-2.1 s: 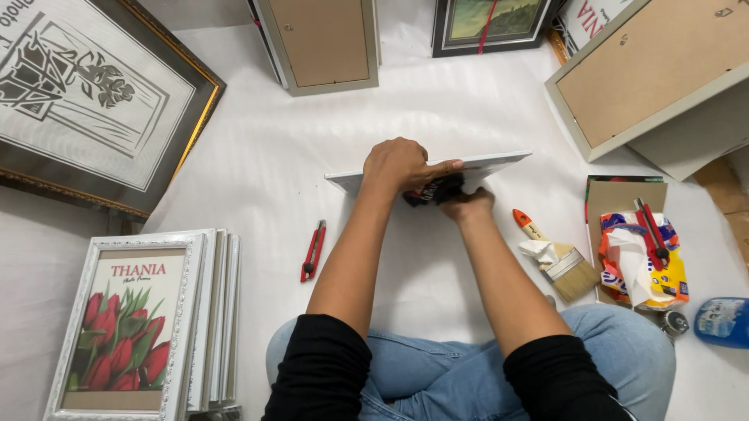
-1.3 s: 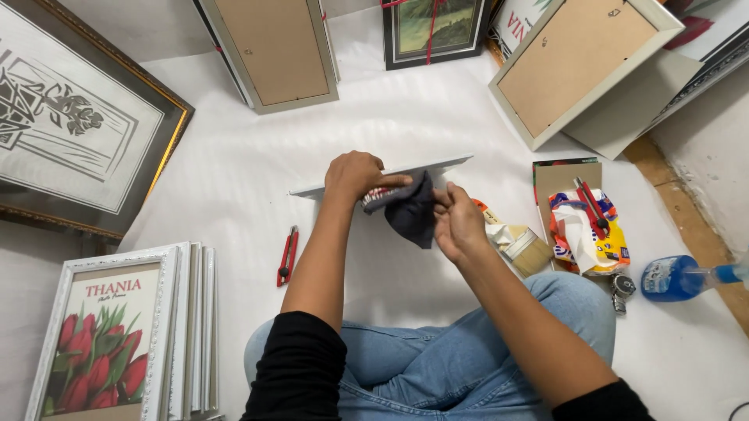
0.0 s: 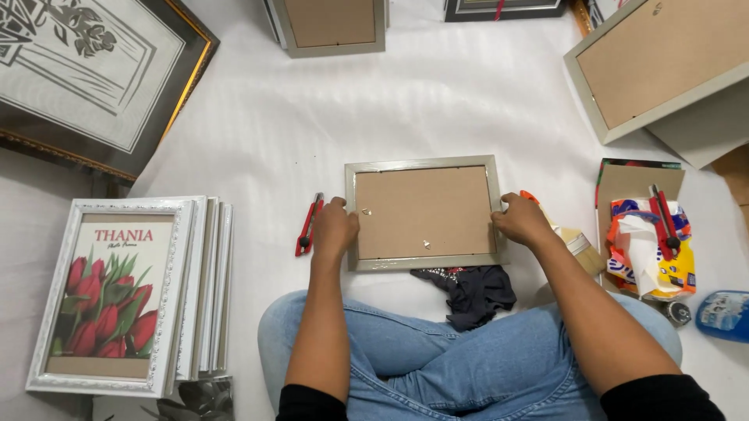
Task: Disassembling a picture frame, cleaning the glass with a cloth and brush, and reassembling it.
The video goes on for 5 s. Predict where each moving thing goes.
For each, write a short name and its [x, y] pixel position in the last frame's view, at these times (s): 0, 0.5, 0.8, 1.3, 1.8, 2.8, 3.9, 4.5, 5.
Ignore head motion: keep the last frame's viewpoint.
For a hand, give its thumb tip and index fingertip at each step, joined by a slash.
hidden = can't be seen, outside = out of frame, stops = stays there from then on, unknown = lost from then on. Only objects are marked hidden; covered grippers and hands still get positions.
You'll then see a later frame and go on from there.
white picture frame with grey tulip print: [423, 213] [421, 211] [421, 214] [423, 198] [427, 184] [428, 179] [431, 179] [426, 168] [441, 159]
left hand: [352, 216]/[344, 207] [355, 219]/[346, 222] [358, 220]/[346, 224] [359, 196]/[351, 203] [360, 192]/[355, 193] [360, 190]/[353, 185] [362, 192]/[356, 184] [356, 181]/[343, 166] [361, 182]/[359, 167]
right hand: [499, 216]/[506, 201] [493, 213]/[502, 213] [488, 214]/[501, 216] [490, 200]/[497, 204] [500, 182]/[508, 180] [504, 181]/[512, 175] [508, 179]/[515, 175] [502, 178]/[511, 163] [519, 172]/[524, 185]

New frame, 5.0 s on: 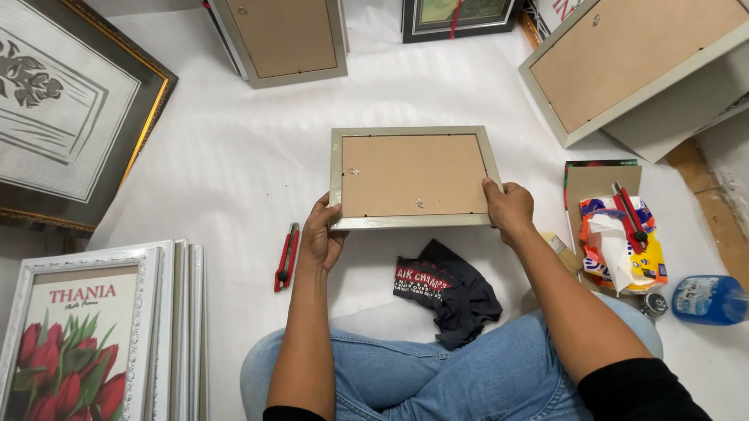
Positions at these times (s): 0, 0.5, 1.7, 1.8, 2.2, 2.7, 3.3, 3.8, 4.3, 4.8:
white picture frame with grey tulip print: [414, 175] [413, 170] [409, 176] [408, 181] [407, 186] [415, 198] [444, 194] [455, 189] [560, 79] [646, 50]
left hand: [338, 206]/[334, 192] [344, 211]/[333, 186] [320, 208]/[321, 184] [318, 210]/[319, 186] [313, 207]/[318, 193] [326, 200]/[321, 192] [380, 203]/[365, 177] [363, 189]/[360, 180] [370, 194]/[371, 180] [377, 195]/[378, 186]
right hand: [490, 182]/[497, 193] [497, 177]/[494, 182] [493, 193]/[519, 143] [483, 199]/[517, 141] [471, 201]/[458, 188] [456, 237]/[445, 229] [466, 235]/[447, 223] [486, 217]/[456, 204] [630, 89]/[612, 62] [694, 11]/[697, 1]

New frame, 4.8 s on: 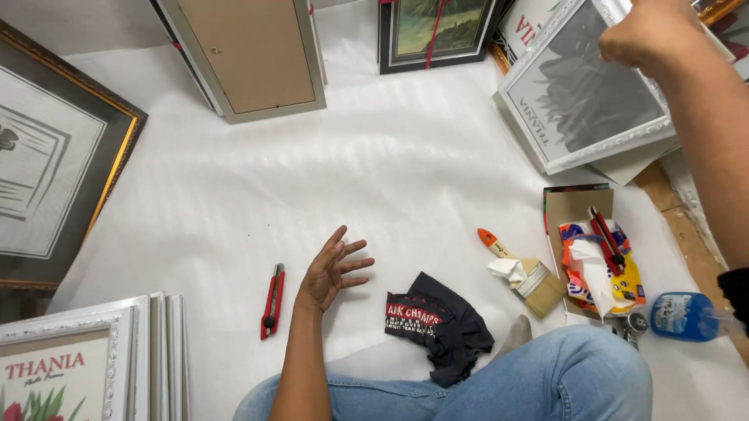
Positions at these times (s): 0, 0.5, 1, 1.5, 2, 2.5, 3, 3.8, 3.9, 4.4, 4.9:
white picture frame with grey tulip print: [591, 91] [571, 95] [576, 95] [591, 88] [592, 84] [596, 82] [595, 77] [595, 78] [591, 80] [466, 126] [466, 126]
left hand: [341, 243]/[344, 227] [347, 247]/[347, 232] [350, 249]/[348, 235] [352, 250]/[350, 235] [352, 251]/[350, 236] [353, 253]/[353, 236] [354, 255]/[354, 237] [353, 249]/[346, 232] [349, 249]/[343, 232] [299, 239]/[293, 215] [283, 230]/[288, 205]
right hand: [631, 57]/[632, 47] [586, 59]/[602, 29] [597, 83]/[629, 59] [662, 93]/[667, 83] [678, 70]/[693, 57] [683, 69]/[697, 61] [677, 62]/[692, 51] [671, 90]/[692, 74] [666, 88]/[671, 98] [407, 130]/[405, 95] [264, 104]/[249, 70]

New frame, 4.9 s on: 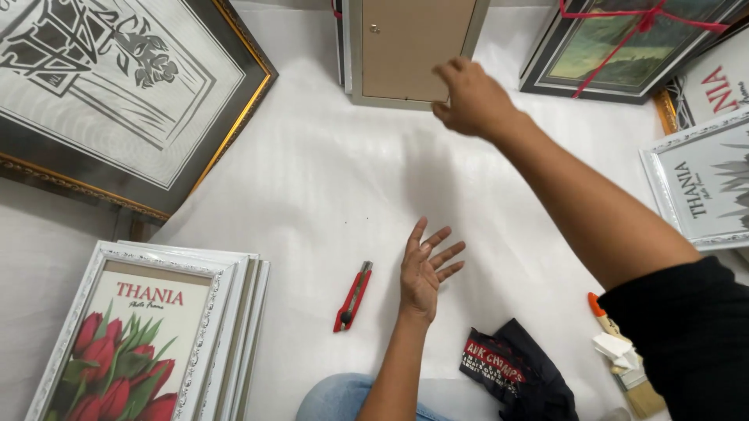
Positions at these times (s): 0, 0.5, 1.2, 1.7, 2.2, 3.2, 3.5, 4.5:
white picture frame with brown backing: [415, 49] [410, 66] [401, 92] [397, 160] [396, 156] [381, 172] [353, 203] [144, 355]
white picture frame with brown backing and red tulip print: hidden hidden [390, 82] [392, 233] [397, 238] [456, 160] [441, 179] [484, 209]
left hand: [427, 248]/[424, 217] [422, 244]/[425, 219] [404, 237]/[403, 214] [391, 228]/[387, 228] [401, 234]/[388, 225] [400, 228]/[392, 218] [421, 237]/[403, 221] [481, 271]/[495, 251]

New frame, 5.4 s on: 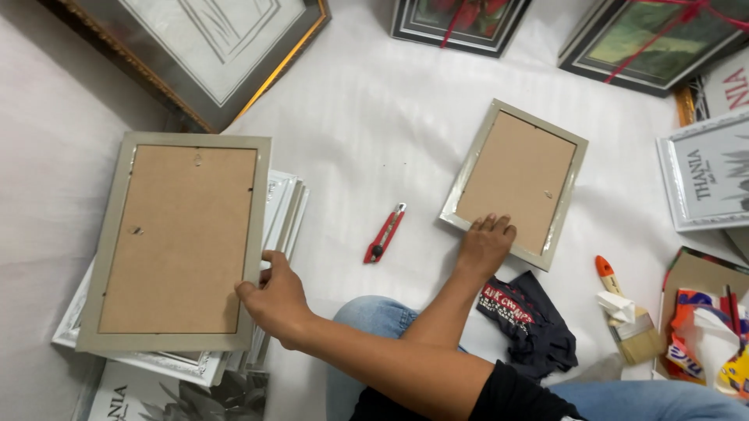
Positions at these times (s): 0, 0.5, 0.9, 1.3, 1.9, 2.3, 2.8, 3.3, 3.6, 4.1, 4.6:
dark cloth with red and white print: [529, 322] [535, 333] [569, 350] [646, 316] stops
white picture frame with brown backing and red tulip print: [517, 180] [548, 198] [534, 204] [542, 203] [522, 231] [521, 251] [518, 253] [512, 260] [520, 260] [511, 262] [506, 270]
left hand: [503, 229]/[511, 208] [494, 214]/[482, 188] [470, 222]/[446, 202] [485, 221]/[451, 205] [489, 276]/[465, 281] [485, 292]/[460, 295] [482, 291]/[456, 287] [481, 274]/[456, 275] [507, 212]/[497, 187] [499, 199]/[483, 174] [428, 249]/[416, 247]
right hand: [241, 288]/[263, 258] [514, 337]/[529, 304] [564, 306]/[563, 302] [552, 275]/[557, 273] [585, 256]/[571, 267] [580, 281]/[575, 289] [553, 302]/[562, 305] [559, 298]/[568, 300] [525, 348]/[532, 359] [549, 321]/[546, 336] [583, 281]/[586, 270]

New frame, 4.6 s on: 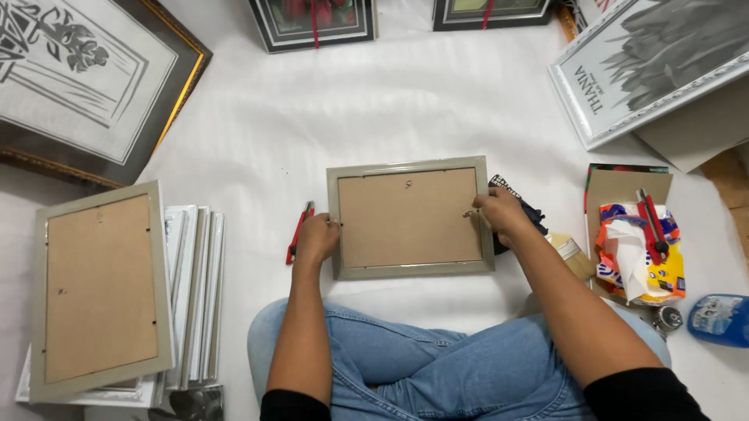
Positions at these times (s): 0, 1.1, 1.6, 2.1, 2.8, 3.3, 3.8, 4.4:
dark cloth with red and white print: [523, 210] [445, 200] [368, 211] [355, 234] [417, 206] [426, 224] [442, 237] [420, 232]
left hand: [336, 223]/[331, 224] [335, 224]/[327, 227] [341, 219]/[329, 215] [339, 217]/[328, 212] [344, 219]/[334, 216] [350, 230]/[331, 216] stops
right hand: [472, 204]/[482, 194] [457, 176]/[455, 160] [364, 219]/[361, 191] [361, 245]/[343, 230] [426, 218]/[407, 198] [425, 236]/[422, 212] [443, 251]/[430, 235] [424, 245]/[409, 226]

